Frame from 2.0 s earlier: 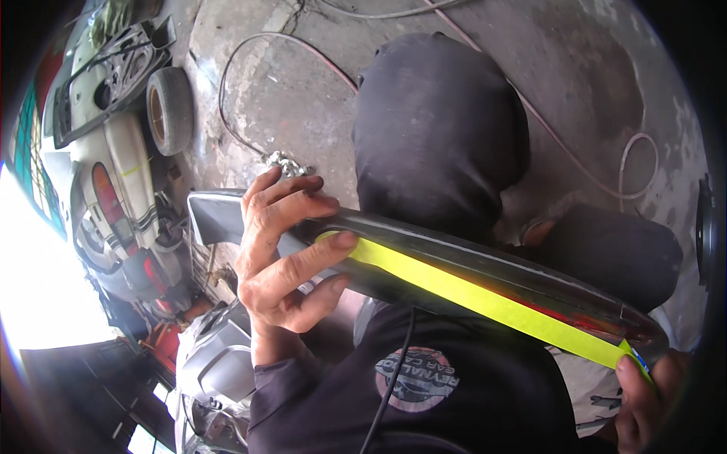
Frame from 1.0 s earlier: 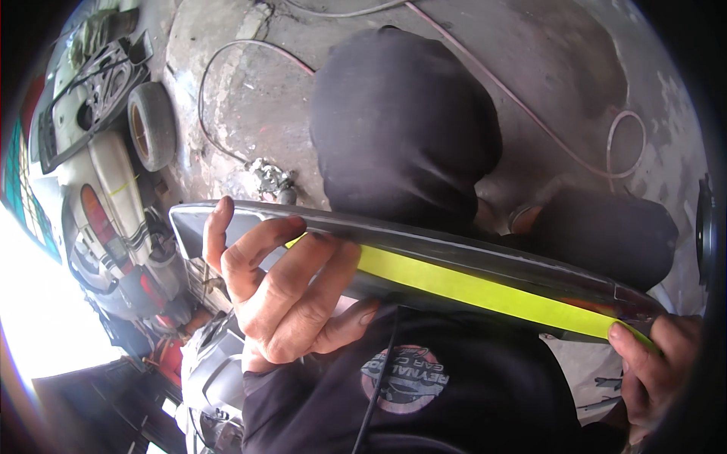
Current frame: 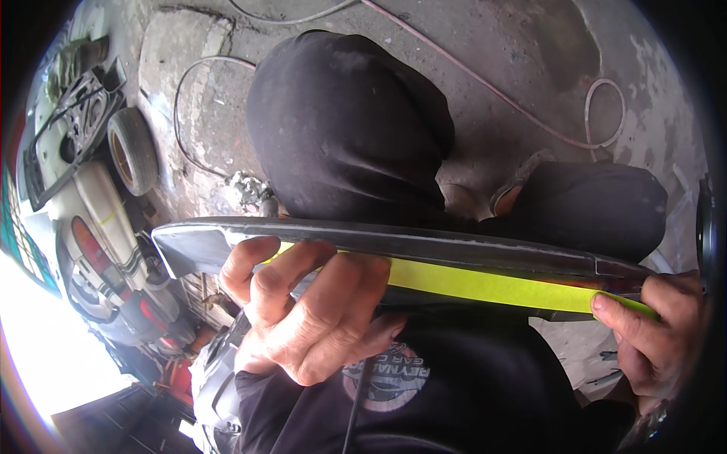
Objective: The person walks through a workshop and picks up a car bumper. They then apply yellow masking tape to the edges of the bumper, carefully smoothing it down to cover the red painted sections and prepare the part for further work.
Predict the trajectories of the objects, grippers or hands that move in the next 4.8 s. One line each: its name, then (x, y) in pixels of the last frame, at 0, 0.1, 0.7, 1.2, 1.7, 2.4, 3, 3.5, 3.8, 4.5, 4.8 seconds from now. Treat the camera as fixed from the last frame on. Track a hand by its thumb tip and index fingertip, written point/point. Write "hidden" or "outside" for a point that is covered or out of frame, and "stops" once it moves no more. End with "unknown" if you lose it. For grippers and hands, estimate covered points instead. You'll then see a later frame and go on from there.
dark gray car bumper piece: (426, 263) (435, 263) (493, 275) (498, 269) (504, 273) (491, 268) (518, 277) (531, 281) (537, 279) (580, 283) (581, 281)
yellow masking tape roll: (636, 306) (637, 311) (652, 312) (641, 311) (641, 313) (640, 313) (661, 329) (653, 313) (652, 311) (660, 306) (662, 303)
left hand: (398, 319)/(363, 263) (400, 317)/(367, 261) (395, 308)/(414, 284) (411, 300)/(436, 290) (419, 314)/(448, 293) (441, 320)/(466, 280) (467, 322)/(494, 288) (480, 328)/(501, 284) (496, 322)/(524, 292) (546, 323)/(572, 284) (553, 320)/(574, 287)
right hand: (632, 326)/(608, 304) (629, 330)/(606, 307) (646, 338)/(641, 316) (650, 321)/(636, 292) (646, 323)/(635, 289) (647, 324)/(637, 283) (647, 356)/(651, 340) (652, 325)/(648, 303) (653, 322)/(647, 301) (644, 330)/(648, 303) (649, 321)/(649, 292)

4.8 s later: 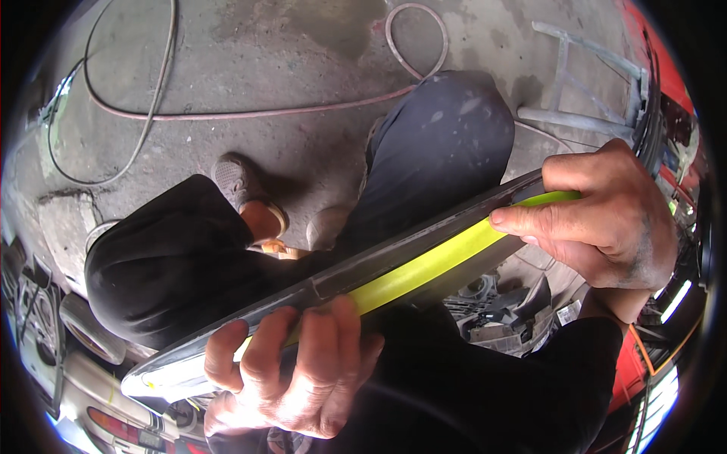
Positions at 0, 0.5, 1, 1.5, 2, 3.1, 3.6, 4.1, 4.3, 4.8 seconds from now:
dark gray car bumper piece: (366, 281) (409, 258) (448, 263) (452, 272) (468, 281) (467, 285) (468, 288) (469, 293) stops
yellow masking tape roll: (545, 204) (536, 197) (540, 236) (567, 237) (564, 250) (543, 271) (543, 273) (535, 282) (537, 280) (527, 284)
left hand: (359, 334)/(336, 305) (386, 310)/(374, 269) (409, 291)/(415, 250) (398, 298)/(416, 255) (424, 293)/(456, 254) (419, 283)/(469, 255) (431, 282)/(470, 252) (433, 277)/(469, 252) (435, 273)/(469, 252) (437, 276)/(477, 258)
right hand: (540, 237)/(505, 212) (531, 228)/(500, 207) (536, 224)/(511, 205) (556, 226)/(535, 205) (558, 246)/(540, 224) (539, 271)/(533, 248) (538, 273)/(533, 250) (532, 279)/(530, 258) (534, 277)/(531, 256) (529, 283)/(528, 260)

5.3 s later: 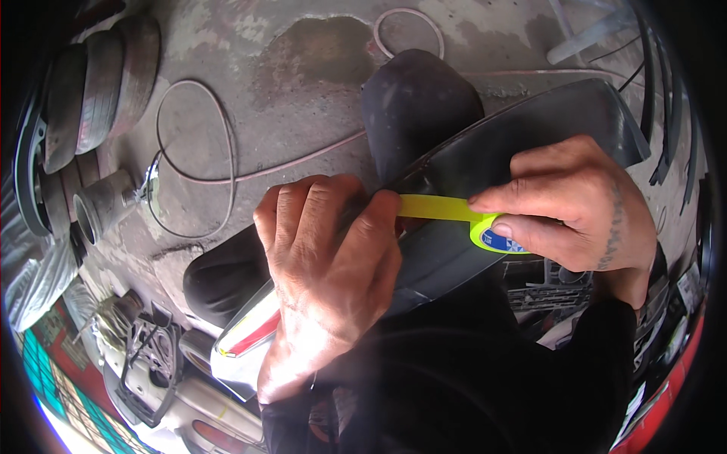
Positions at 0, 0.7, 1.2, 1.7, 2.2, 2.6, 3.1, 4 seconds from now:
dark gray car bumper piece: (420, 241) (421, 241) (422, 242) (414, 250) (415, 250) (422, 250) (422, 254) (422, 260)
yellow masking tape roll: (502, 233) (490, 244) (482, 249) (488, 254) (471, 257) (459, 253) (460, 252) (475, 261)
left hand: (383, 232)/(388, 198) (382, 226)/(389, 192) (381, 224)/(388, 190) (375, 207)/(383, 187) (368, 222)/(404, 197) (374, 229)/(407, 195) (378, 239)/(413, 200) (422, 197)/(417, 171)
right hand: (506, 229)/(483, 202) (496, 235)/(471, 214) (488, 240)/(466, 218) (486, 235)/(469, 215) (476, 244)/(462, 225) (474, 253)/(462, 231) (474, 246)/(464, 225) (470, 230)/(462, 215)

